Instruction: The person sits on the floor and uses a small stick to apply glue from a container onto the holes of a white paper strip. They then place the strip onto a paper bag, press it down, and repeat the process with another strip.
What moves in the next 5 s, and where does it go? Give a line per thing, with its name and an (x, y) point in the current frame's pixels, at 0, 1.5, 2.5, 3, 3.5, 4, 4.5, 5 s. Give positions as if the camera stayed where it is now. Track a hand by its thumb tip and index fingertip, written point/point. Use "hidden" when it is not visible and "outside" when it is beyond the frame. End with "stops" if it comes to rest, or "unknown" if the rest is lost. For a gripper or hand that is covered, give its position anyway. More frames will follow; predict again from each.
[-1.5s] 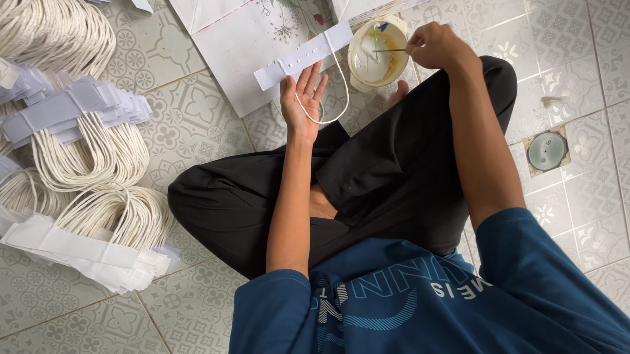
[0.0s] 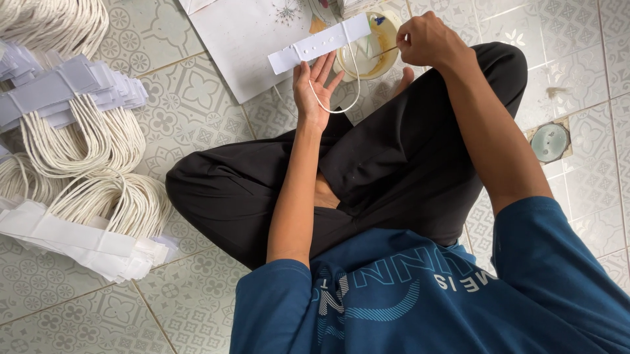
thin glue stick: (387, 51) (378, 15) (358, 46) (352, 45) (348, 44) (331, 62) (333, 63) (333, 66)
white paper strip with cord handle: (319, 44) (313, 37) (358, 84) (359, 86) (345, 96) (328, 110) stops
left hand: (302, 63)/(312, 54) (293, 57)/(305, 52) (335, 83)/(349, 83) (337, 85)/(351, 86) (321, 94)/(324, 77) (309, 104)/(314, 96) (309, 103)/(315, 92) (308, 100)/(313, 90)
right hand: (413, 42)/(402, 40) (393, 16)/(394, 15) (369, 38)/(370, 33) (367, 34)/(368, 31) (361, 35)/(363, 34) (344, 50)/(345, 49) (346, 53)/(344, 48) (348, 58)/(344, 53)

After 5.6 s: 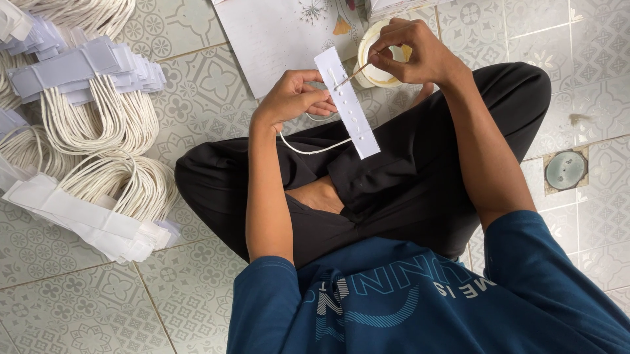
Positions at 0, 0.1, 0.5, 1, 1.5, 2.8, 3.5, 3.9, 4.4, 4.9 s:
thin glue stick: (358, 71) (358, 72) (358, 74) (359, 77) (359, 78) (363, 80) (365, 85) (367, 86) (369, 85) (361, 75)
white paper strip with cord handle: (348, 102) (347, 102) (344, 98) (342, 95) (338, 90) (327, 78) (321, 74) stops
left hand: (328, 95)/(334, 85) (328, 95)/(334, 85) (325, 93)/(331, 82) (322, 89)/(327, 77) (318, 85)/(324, 73) (304, 76)/(310, 68) (301, 73)/(304, 65) (299, 71)/(301, 63) (296, 70)/(299, 62) (301, 71)/(305, 64)
right hand: (378, 64)/(373, 58) (377, 64)/(372, 59) (377, 66)/(373, 60) (377, 68)/(374, 63) (379, 69)/(374, 64) (381, 73)/(376, 67) (383, 76)/(379, 72) (385, 77)/(379, 73) (386, 77)/(381, 72) (380, 67)/(375, 63)

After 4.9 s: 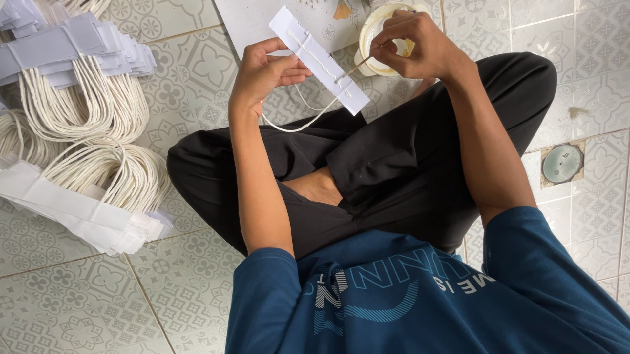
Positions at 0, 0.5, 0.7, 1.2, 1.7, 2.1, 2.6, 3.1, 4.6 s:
thin glue stick: (360, 63) (364, 67) (366, 63) (382, 16) (412, 36) (431, 30) stops
white paper strip with cord handle: (319, 61) (318, 60) (318, 59) (326, 48) (308, 10) outside outside outside outside
white floral paper bag: (278, 12) (278, 12) (278, 12) (278, 12) (278, 12) (278, 12) (278, 12) outside outside
left hand: (298, 58)/(302, 51) (298, 57)/(301, 50) (297, 57)/(299, 49) (305, 50)/(309, 40) (287, 32)/(288, 28) (296, 28)/(302, 27) (272, 45)/(250, 47) (264, 58)/(252, 52) (271, 80)/(266, 44)
right hand: (379, 55)/(375, 51) (382, 57)/(376, 53) (384, 53)/(379, 49) (396, 14)/(392, 9) (430, 22)/(422, 14) (359, 28)/(349, 33) (362, 18)/(355, 23) (359, 32)/(361, 31) (349, 59)/(352, 59)

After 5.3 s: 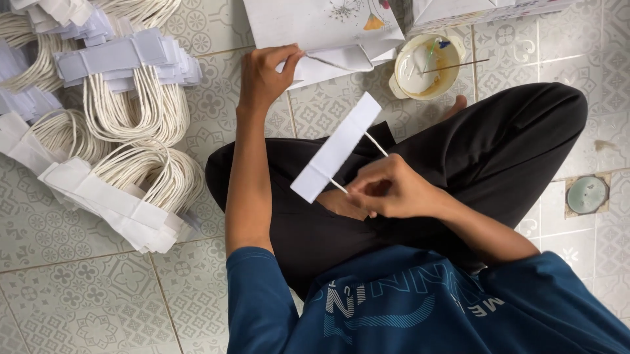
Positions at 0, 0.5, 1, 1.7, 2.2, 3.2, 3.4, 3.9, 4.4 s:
white paper strip with cord handle: (337, 148) (336, 79) (326, 73) (335, 70) (344, 80) (354, 82) stops
white floral paper bag: (317, 12) (308, 16) (307, 22) (325, 32) (339, 36) (341, 28) stops
left hand: (300, 52)/(298, 50) (295, 45)/(294, 45) (297, 59)/(297, 60) (304, 69)/(304, 68) (317, 89)/(316, 82) (328, 106)/(341, 91) (346, 133)/(348, 113) (362, 123)/(356, 126) (369, 132)/(360, 124)
right hand: (352, 199)/(352, 201) (329, 114)/(331, 117) (328, 111)/(334, 99) (365, 97)/(367, 96) (380, 98)/(378, 95) (379, 92)/(381, 94) (378, 93)/(381, 97) stops

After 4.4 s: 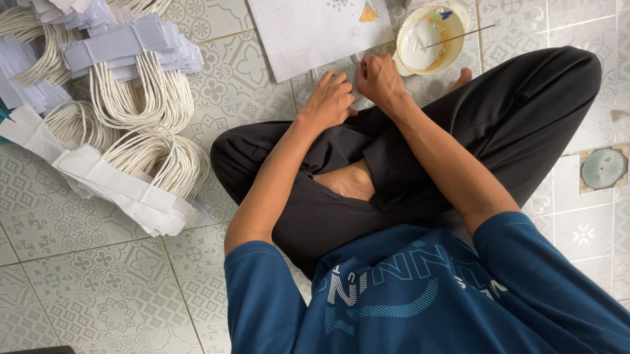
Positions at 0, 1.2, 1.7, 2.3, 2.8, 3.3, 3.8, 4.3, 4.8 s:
white floral paper bag: (317, 12) (317, 12) (317, 12) (317, 12) (317, 12) outside outside (245, 20) outside
left hand: (354, 110)/(346, 102) (301, 93)/(303, 59) (300, 91)/(303, 59) (304, 83)/(303, 55) (305, 85)/(304, 58) (298, 90)/(300, 66) (290, 51)/(290, 45) (185, 63)/(171, 55) (242, 83)/(216, 91)
right hand: (364, 69)/(368, 76) (318, 90)/(308, 56) (322, 68)/(326, 33) (311, 87)/(320, 54) (313, 68)/(315, 42) (354, 23)/outside outside (346, 53)/(327, 57) (463, 18)/outside

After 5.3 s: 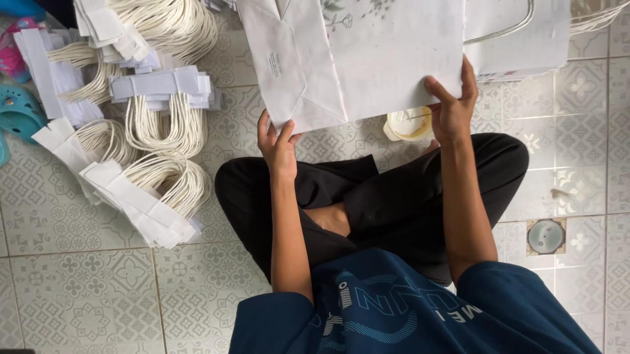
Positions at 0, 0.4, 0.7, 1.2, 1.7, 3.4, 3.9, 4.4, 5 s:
white floral paper bag: (354, 39) (468, 4) (519, 12) (515, 8) (526, 25) stops
white floral paper bag: hidden hidden outside outside outside outside (338, 29) (329, 70) (340, 52)
left hand: (292, 124)/(271, 107) (367, 74)/(347, 55) (417, 76)/(397, 58) (422, 84)/(406, 64) (372, 45)/(362, 26) outside (293, 93)/(285, 81) (338, 127)/(341, 135) (285, 128)/(273, 121)
right hand: (430, 82)/(455, 51) (525, 45)/(561, 23) (563, 47)/(599, 35) (545, 66)/(578, 46) (431, 22)/(432, 4) unknown

